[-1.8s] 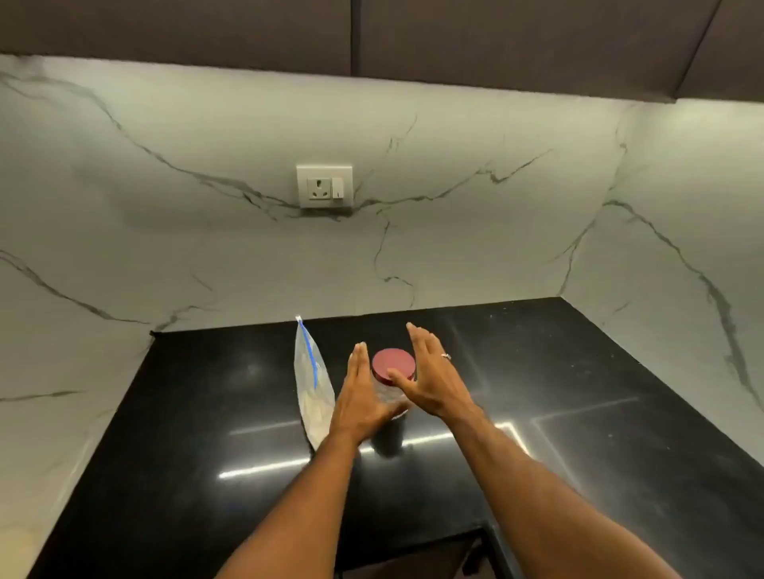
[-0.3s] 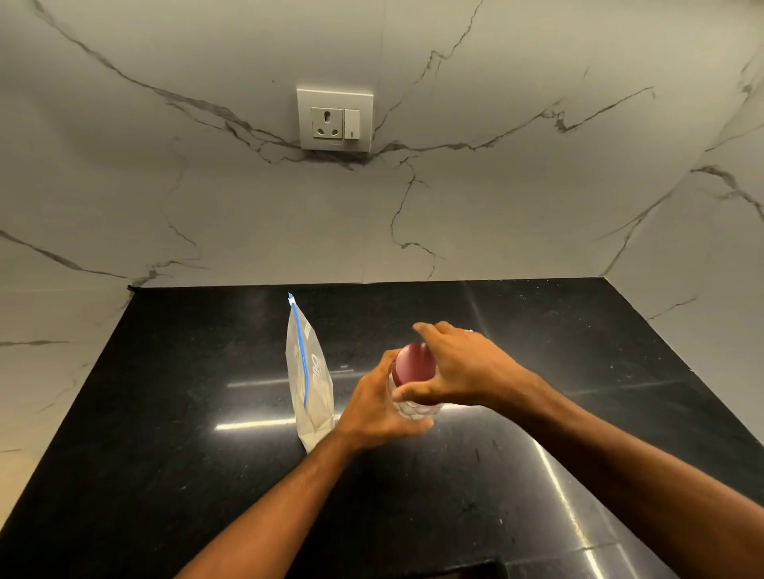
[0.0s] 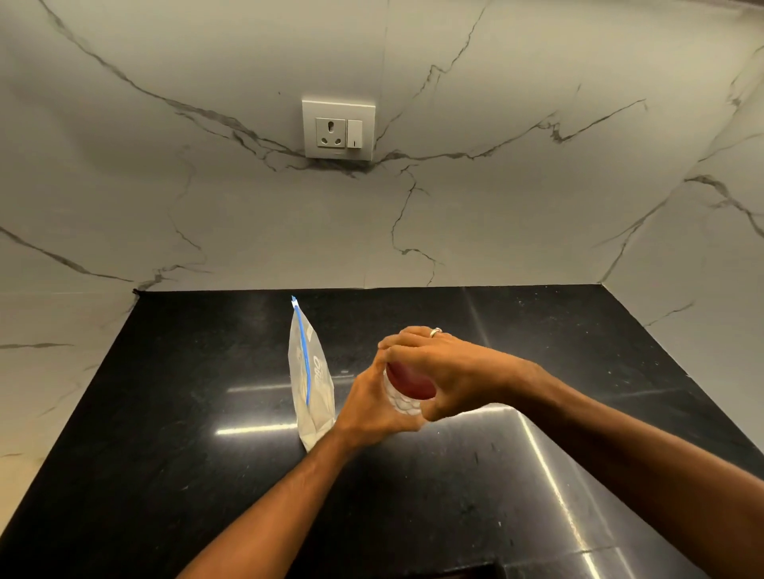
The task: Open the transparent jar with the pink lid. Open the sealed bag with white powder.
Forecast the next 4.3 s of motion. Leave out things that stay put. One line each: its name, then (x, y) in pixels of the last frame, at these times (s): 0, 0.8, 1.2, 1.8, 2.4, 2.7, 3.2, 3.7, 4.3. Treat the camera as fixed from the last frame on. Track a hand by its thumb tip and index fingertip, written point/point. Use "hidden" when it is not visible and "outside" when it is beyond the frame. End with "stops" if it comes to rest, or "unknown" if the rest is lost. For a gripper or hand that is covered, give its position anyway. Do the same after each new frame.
transparent textured jar: (405, 396) (412, 394) (414, 394) (404, 372) (393, 388) (393, 389) (393, 394) (388, 400) (388, 400)
pink jar lid: (412, 375) (416, 374) (418, 374) (450, 323) (445, 397) (440, 402) (443, 403) (438, 407) (438, 407)
left hand: (438, 419)/(404, 354) (428, 416)/(408, 352) (431, 410)/(413, 347) (424, 404)/(400, 345) (414, 422)/(385, 368) (412, 421)/(384, 366) (410, 434)/(366, 367) (331, 360)/(341, 354) (301, 300)/(314, 294)
right hand: (412, 418)/(373, 355) (422, 419)/(377, 347) (421, 415)/(374, 351) (433, 340)/(455, 293) (429, 418)/(456, 406) (425, 425)/(449, 415) (432, 417)/(452, 402) (374, 301)/(378, 293) (303, 313)/(312, 304)

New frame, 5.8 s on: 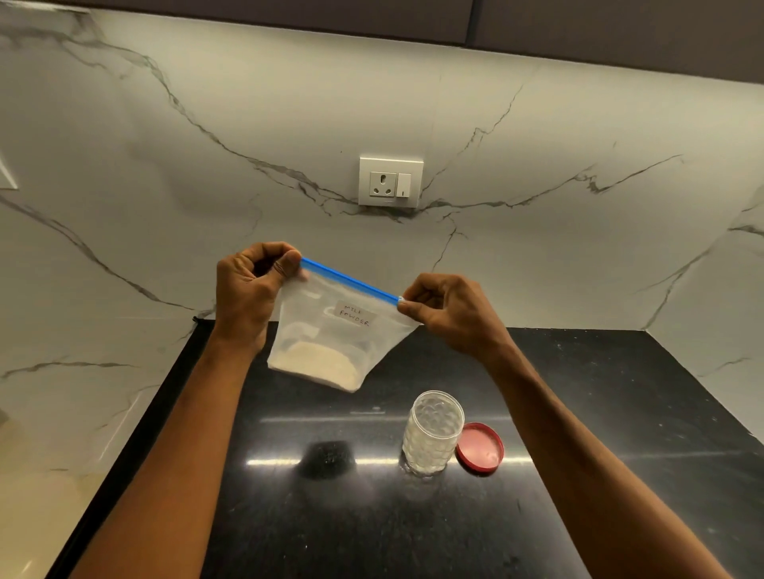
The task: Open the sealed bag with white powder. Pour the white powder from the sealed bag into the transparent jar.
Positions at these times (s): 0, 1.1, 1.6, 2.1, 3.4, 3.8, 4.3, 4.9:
clear zip bag with blue seal: (337, 326) (446, 353) (509, 311) (546, 329) (512, 368) (497, 364) (498, 363) (488, 359)
left hand: (298, 253)/(296, 253) (470, 280)/(465, 276) (565, 236)/(554, 241) (537, 251)/(536, 257) (437, 339)/(438, 336) (418, 352)/(420, 347) (419, 353)/(421, 347) (408, 351)/(412, 346)
right hand: (399, 304)/(404, 304) (487, 276)/(487, 266) (531, 405)/(518, 352) (606, 366)/(584, 346) (570, 359)/(569, 336) (556, 348)/(551, 331) (557, 347)/(551, 331) (552, 331)/(551, 346)

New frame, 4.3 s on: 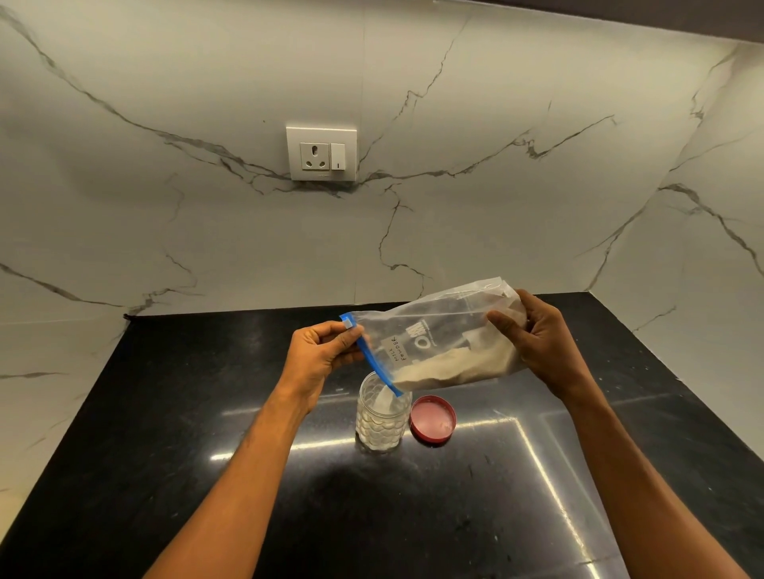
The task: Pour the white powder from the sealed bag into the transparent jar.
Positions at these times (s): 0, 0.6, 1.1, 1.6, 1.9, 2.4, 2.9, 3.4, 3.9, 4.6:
clear zip bag with blue seal: (438, 337) (428, 334) (425, 335) (422, 332) (421, 330) (421, 329) (420, 327) stops
left hand: (357, 333)/(361, 327) (345, 333)/(351, 327) (343, 339)/(350, 333) (342, 340)/(347, 334) (342, 339)/(348, 333) stops
right hand: (493, 316)/(489, 300) (487, 300)/(487, 315) (489, 299)/(481, 314) (487, 295)/(480, 308) (484, 291)/(480, 305) (486, 291)/(480, 304) (483, 286)/(479, 298) (484, 280)/(478, 291) (485, 278)/(481, 290) (489, 279)/(484, 292)

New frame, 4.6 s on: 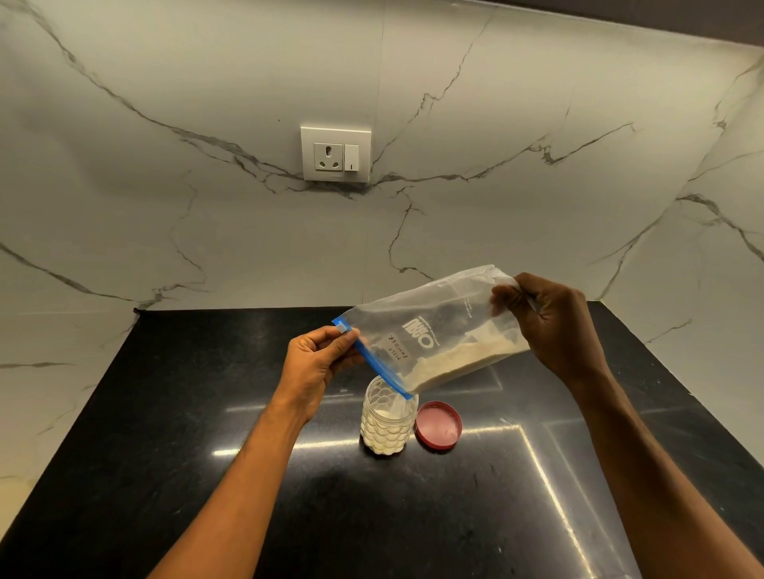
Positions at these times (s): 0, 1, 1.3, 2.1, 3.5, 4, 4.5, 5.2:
right hand: (503, 287)/(497, 300) (503, 288)/(499, 300) (503, 287)/(498, 299) (495, 283)/(493, 294) (488, 279)/(490, 293) (488, 280)/(491, 296) stops

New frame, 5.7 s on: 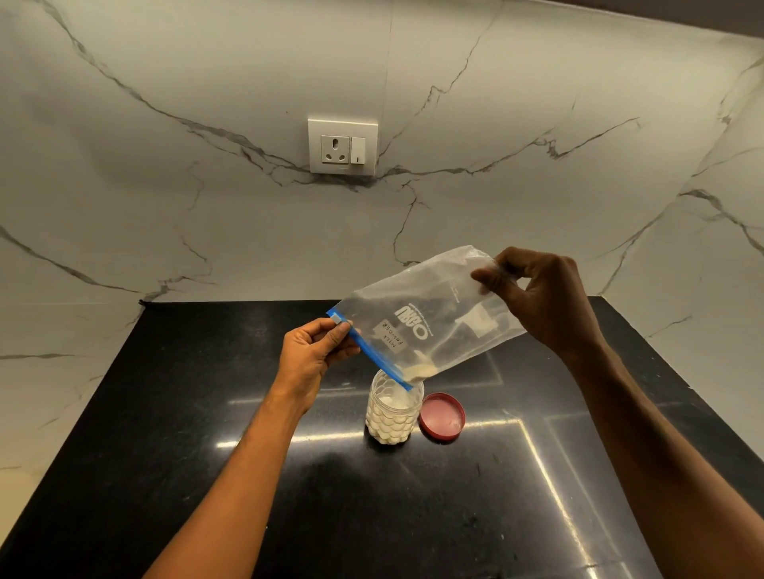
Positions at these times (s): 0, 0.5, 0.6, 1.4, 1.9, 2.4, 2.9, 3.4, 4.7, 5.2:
clear zip bag with blue seal: (426, 315) (428, 311) (424, 312) (419, 317) (415, 329) (405, 324) (396, 319) (393, 315) stops
left hand: (346, 328)/(352, 323) (346, 325)/(352, 318) (344, 326)/(350, 320) (361, 337)/(366, 334) (351, 341)/(357, 334) (348, 340)/(355, 337) (345, 345)/(350, 339) stops
right hand: (478, 267)/(485, 276) (479, 264)/(487, 275) (472, 266)/(482, 277) (460, 279)/(466, 280) (475, 346)/(467, 318) (463, 320)/(467, 303) (458, 314)/(465, 281) (449, 307)/(456, 273) (453, 313)/(460, 281) (454, 320)/(461, 287)

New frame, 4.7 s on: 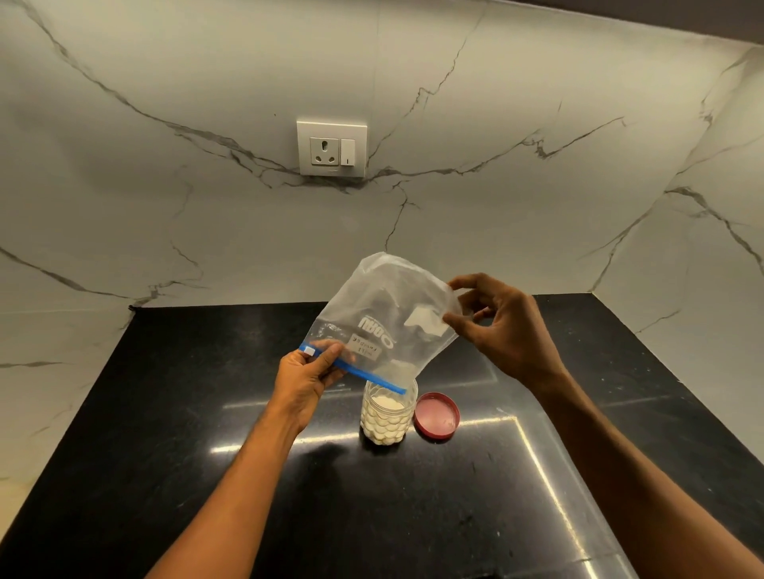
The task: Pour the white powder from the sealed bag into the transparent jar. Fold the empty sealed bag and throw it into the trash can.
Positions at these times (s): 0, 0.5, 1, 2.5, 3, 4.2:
clear zip bag with blue seal: (383, 321) (380, 321) (438, 303) (351, 365) (351, 381) (368, 341)
left hand: (333, 351)/(339, 346) (331, 346)/(337, 341) (366, 311)/(367, 294) (290, 267)/(286, 250) (369, 289)/(369, 290) (307, 293)/(312, 279)
right hand: (442, 315)/(449, 282) (444, 321)/(450, 289) (480, 330)/(481, 318) (362, 291)/(352, 299) (367, 298)/(353, 305) (435, 264)/(420, 272)

